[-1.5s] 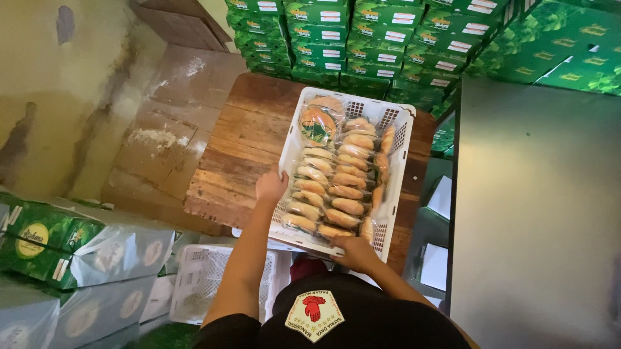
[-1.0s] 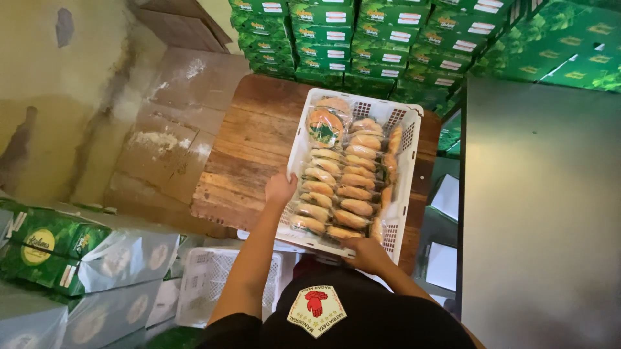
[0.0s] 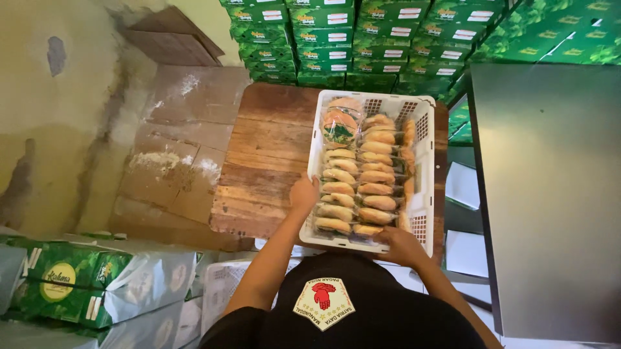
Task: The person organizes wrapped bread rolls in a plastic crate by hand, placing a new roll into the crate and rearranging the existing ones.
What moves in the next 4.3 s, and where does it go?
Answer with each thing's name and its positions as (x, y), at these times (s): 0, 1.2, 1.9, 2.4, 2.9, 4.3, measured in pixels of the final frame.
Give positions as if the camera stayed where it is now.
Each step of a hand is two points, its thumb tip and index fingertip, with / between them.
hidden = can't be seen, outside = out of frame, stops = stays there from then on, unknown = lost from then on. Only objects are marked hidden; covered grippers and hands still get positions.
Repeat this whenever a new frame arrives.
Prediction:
right hand: (375, 258)/(375, 242) (376, 261)/(370, 240) (377, 260)/(376, 241) (376, 259)/(376, 240) (370, 260)/(374, 242) (381, 238)/(382, 231)

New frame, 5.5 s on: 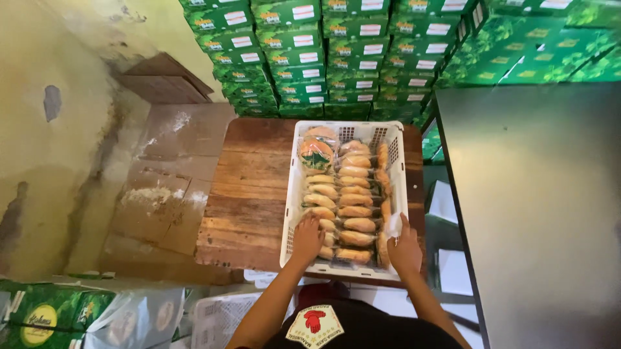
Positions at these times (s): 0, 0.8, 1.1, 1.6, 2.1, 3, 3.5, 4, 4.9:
white plastic crate of rolls: (345, 197) (345, 197) (345, 197) (345, 197) (347, 200) (348, 199) (351, 202) (347, 209) (333, 206)
left hand: (325, 232)/(319, 216) (315, 231)/(314, 220) (315, 231)/(312, 222) (316, 231)/(314, 222) (296, 231)/(282, 206) (295, 229)/(282, 205) (296, 230)/(285, 207) (294, 233)/(281, 209) (289, 231)/(273, 210)
right hand: (393, 241)/(403, 216) (393, 242)/(402, 216) (393, 242)/(402, 217) (393, 242)/(403, 217) (393, 244)/(403, 217) (392, 242)/(403, 217) (476, 212)/(480, 209) (563, 232)/(551, 224) (546, 218)/(547, 217)

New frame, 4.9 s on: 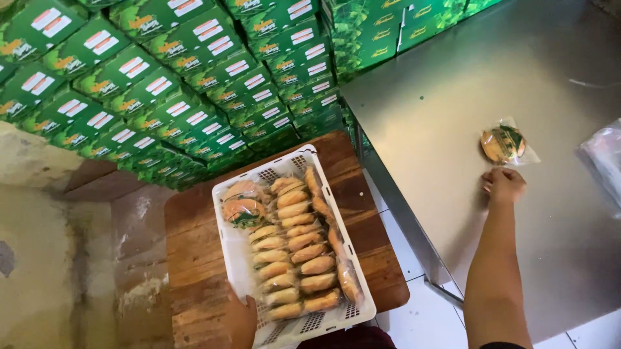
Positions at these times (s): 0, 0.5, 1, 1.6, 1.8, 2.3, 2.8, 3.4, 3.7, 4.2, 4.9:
white plastic crate of rolls: (289, 246) (295, 242) (296, 235) (296, 234) (292, 236) (290, 234) (289, 234) (292, 238) (291, 239) stops
wrapped bread roll with green label: (503, 143) (478, 171) (358, 206) (277, 234) (280, 234) (270, 241) (253, 219) stops
left hand: (247, 300)/(224, 284) (250, 297)/(230, 282) (256, 288)/(245, 285) (254, 290)/(237, 277) (251, 293)/(233, 278) (248, 295)/(230, 280) (247, 295)/(230, 279) (249, 296)/(231, 280) (248, 296)/(229, 280) (248, 295)/(232, 280) (249, 293)/(239, 281)
right hand: (496, 171)/(498, 169) (486, 189)/(486, 180) (384, 234)/(388, 230) (293, 236)/(298, 231) (291, 226)/(301, 219) (270, 246)/(282, 226) (254, 226)/(263, 210) (265, 227)/(275, 200) (314, 214)/(315, 200) (345, 248)/(354, 227) (351, 272)/(350, 244)

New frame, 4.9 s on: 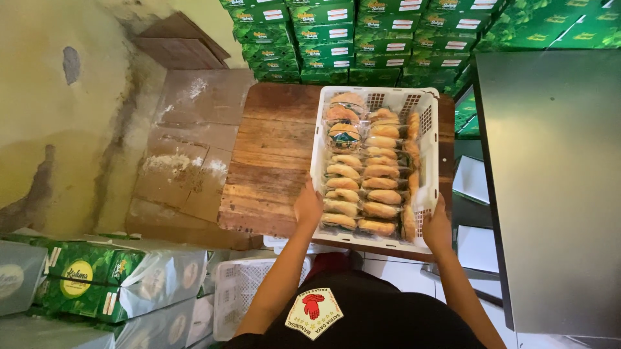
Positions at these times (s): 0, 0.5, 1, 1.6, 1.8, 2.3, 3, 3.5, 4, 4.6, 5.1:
wrapped bread roll with green label: hidden hidden hidden (617, 191) (617, 191) (617, 191) outside (568, 181) (502, 204) (425, 189) (349, 150)
left hand: (318, 193)/(310, 180) (316, 192)/(308, 175) (319, 196)/(308, 174) (319, 196)/(308, 172) (319, 195)/(308, 173) (338, 188)/(325, 165) (516, 229)/(534, 214) (488, 215)/(497, 201) (503, 182)/(495, 152) (405, 170)/(400, 166) (325, 151)/(325, 148)
right hand: (428, 215)/(438, 193) (427, 215)/(437, 194) (427, 215)/(438, 197) (426, 216)/(437, 200) (425, 218)/(438, 201) (435, 223)/(437, 220) (602, 187)/outside (576, 186)/(592, 169) (527, 204)/(511, 196) (441, 177)/(439, 181) (359, 144)/(364, 139)

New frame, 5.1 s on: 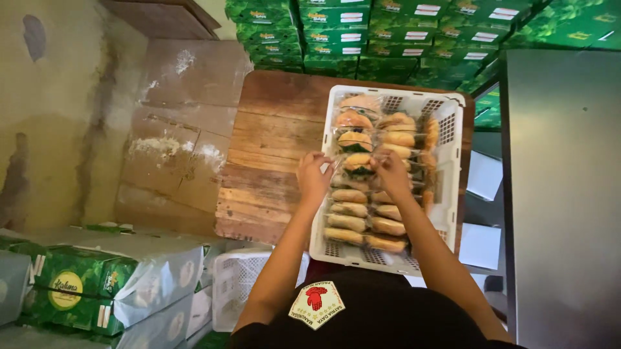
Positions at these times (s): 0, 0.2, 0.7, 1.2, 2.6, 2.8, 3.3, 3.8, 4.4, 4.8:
left hand: (333, 167)/(332, 163) (328, 164)/(322, 146) (342, 194)/(342, 164) (338, 184)/(331, 160) (335, 183)/(327, 161) (332, 182)/(329, 160) (334, 184)/(327, 164) (334, 186)/(330, 165) (341, 190)/(337, 160) (337, 189)/(336, 160)
right hand: (369, 160)/(375, 153) (365, 156)/(379, 143) (359, 172)/(376, 159) (363, 175)/(375, 161) (367, 173)/(383, 162) (349, 179)/(362, 165) (355, 179)/(370, 166) (355, 135)/(362, 127) (347, 136)/(349, 115) (363, 196)/(365, 174)

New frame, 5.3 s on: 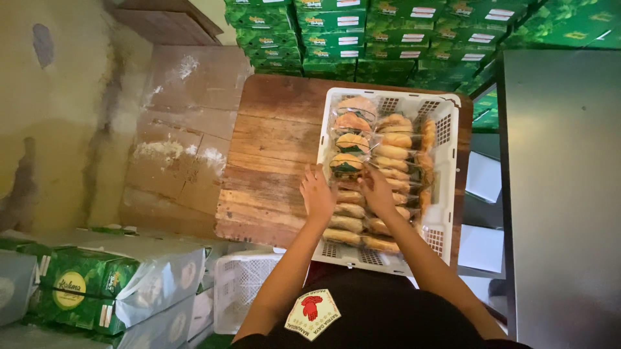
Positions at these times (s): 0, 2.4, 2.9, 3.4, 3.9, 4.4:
wrapped bread roll with green label: hidden hidden hidden outside (375, 194) (375, 200)
left hand: (338, 186)/(319, 164) (331, 220)/(313, 227) (332, 219)/(313, 232) (334, 205)/(321, 200) (373, 204)/(363, 182) (370, 223)/(359, 207)

